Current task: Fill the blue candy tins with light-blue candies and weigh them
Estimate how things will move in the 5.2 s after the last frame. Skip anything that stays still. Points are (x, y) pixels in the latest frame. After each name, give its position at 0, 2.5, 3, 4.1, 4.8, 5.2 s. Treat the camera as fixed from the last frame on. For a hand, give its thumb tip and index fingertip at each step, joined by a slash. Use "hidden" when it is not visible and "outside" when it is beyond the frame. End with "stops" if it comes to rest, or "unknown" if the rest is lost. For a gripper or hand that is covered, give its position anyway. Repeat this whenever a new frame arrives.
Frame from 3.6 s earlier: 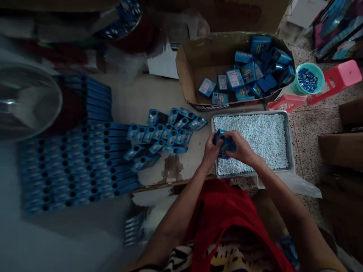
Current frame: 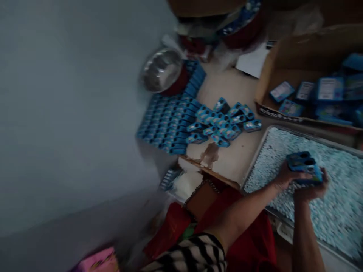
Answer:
blue candy tin: (298, 159) (288, 154) (276, 157) (273, 155) (281, 158) (291, 158)
blue candy tin: (307, 171) (287, 163) (273, 165) (269, 163) (274, 167) (278, 168)
left hand: (311, 177)/(307, 159) (291, 173)/(283, 150) (275, 172)/(279, 155) (277, 171)/(273, 151) (282, 166)/(281, 156) (294, 166)/(296, 156)
right hand: (322, 181)/(319, 168) (316, 161)/(313, 165) (332, 167)/(322, 169) (296, 178)/(304, 173) (317, 166)/(308, 169) (359, 163)/(334, 167)

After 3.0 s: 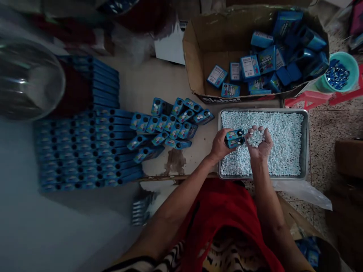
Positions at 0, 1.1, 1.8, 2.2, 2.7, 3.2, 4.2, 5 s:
blue candy tin: (234, 135) (232, 134) (238, 134) (244, 131) (242, 126) (237, 128) (233, 123) (233, 123)
left hand: (238, 147)/(235, 132) (239, 146)/(231, 131) (240, 140)/(238, 133) (248, 136)/(247, 128) (243, 131)/(244, 124) (235, 130)/(236, 123) (238, 140)/(233, 135) (235, 145)/(231, 138)
right hand: (267, 126)/(263, 131) (253, 144)/(258, 138) (263, 129)/(259, 134) (276, 118)/(266, 126) (274, 123)/(258, 123) (236, 148)/(240, 136) (265, 124)/(255, 131) (254, 139)/(254, 136)

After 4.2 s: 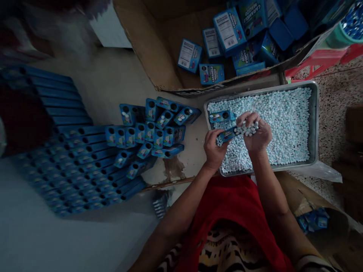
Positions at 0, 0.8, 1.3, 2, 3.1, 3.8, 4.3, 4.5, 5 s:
blue candy tin: (227, 135) (226, 137) (211, 142) (209, 147) (235, 140) (215, 143) (184, 149) (187, 157) (192, 155)
left hand: (231, 137)/(225, 131) (229, 142)/(223, 135) (214, 146)/(205, 140) (212, 150)/(204, 145) (238, 144)/(232, 138) (216, 146)/(209, 141) (189, 153)/(178, 150) (190, 159)/(182, 158) (194, 159)/(186, 153)
right hand: (260, 118)/(248, 127) (251, 131)/(251, 127) (225, 121)/(225, 112) (234, 127)/(238, 117) (277, 118)/(267, 135) (231, 126)/(228, 125) (241, 124)/(241, 117) (227, 126)/(231, 110) (221, 129)/(229, 119)

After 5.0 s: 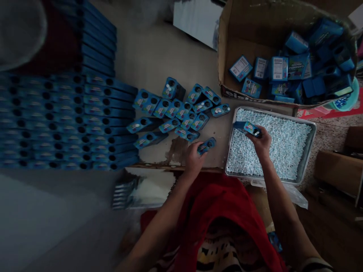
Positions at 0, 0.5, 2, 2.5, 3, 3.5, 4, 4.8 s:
blue candy tin: (248, 128) (216, 124) hidden (217, 123) stops
blue candy tin: (206, 147) (196, 143) hidden (196, 144) stops
blue candy tin: (241, 69) (241, 69) (255, 121) (252, 129) (242, 143) (235, 123) (243, 132) (259, 140)
blue candy tin: (279, 69) (279, 69) (281, 125) (261, 144) (247, 152) (240, 131) (248, 140) (262, 148)
left hand: (207, 151)/(203, 144) (197, 148)/(191, 144) (257, 139)/(260, 110) (246, 134)/(241, 134) (250, 154)/(240, 143) (249, 137)/(233, 121) (255, 143)/(244, 135) (258, 153)/(257, 136)
right hand: (247, 133)/(253, 129) (220, 127)/(217, 121) (271, 139)/(271, 123) (267, 157)/(267, 145) (249, 160)/(247, 152) (244, 128)/(242, 123) (275, 145)/(279, 139) (293, 147)/(284, 145)

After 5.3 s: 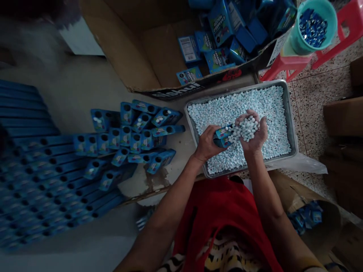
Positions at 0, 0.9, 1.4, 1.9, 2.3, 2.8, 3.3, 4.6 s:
blue candy tin: (223, 132) (216, 128) (224, 134) (221, 116) (220, 127) (221, 127) (212, 130) (212, 134)
blue candy tin: (226, 141) (220, 136) (233, 138) (228, 124) (223, 135) (223, 135) (217, 137) (212, 143)
left hand: (229, 148)/(222, 130) (226, 141)/(213, 128) (235, 138)/(218, 132) (234, 127)/(216, 115) (226, 140)/(216, 124) (222, 138)/(214, 123) (220, 143)/(210, 128) (218, 153)/(209, 127)
right hand: (267, 114)/(247, 114) (256, 128)/(230, 130) (239, 138)/(242, 128) unknown

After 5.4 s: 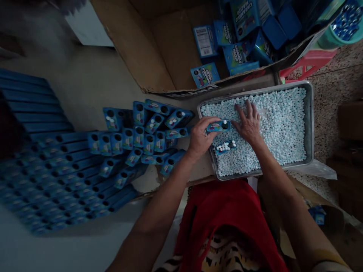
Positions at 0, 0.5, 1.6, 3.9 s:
blue candy tin: (218, 126) (226, 126) (227, 128) (190, 157)
blue candy tin: (225, 147) (225, 147) (225, 147) (227, 139)
left hand: (220, 129)/(219, 121) (228, 130)/(227, 120) (229, 132)/(226, 121) (232, 142)/(228, 133)
right hand: (237, 119)/(241, 108) (248, 129)/(250, 128) (264, 142)/(266, 140) (262, 144)/(261, 146)

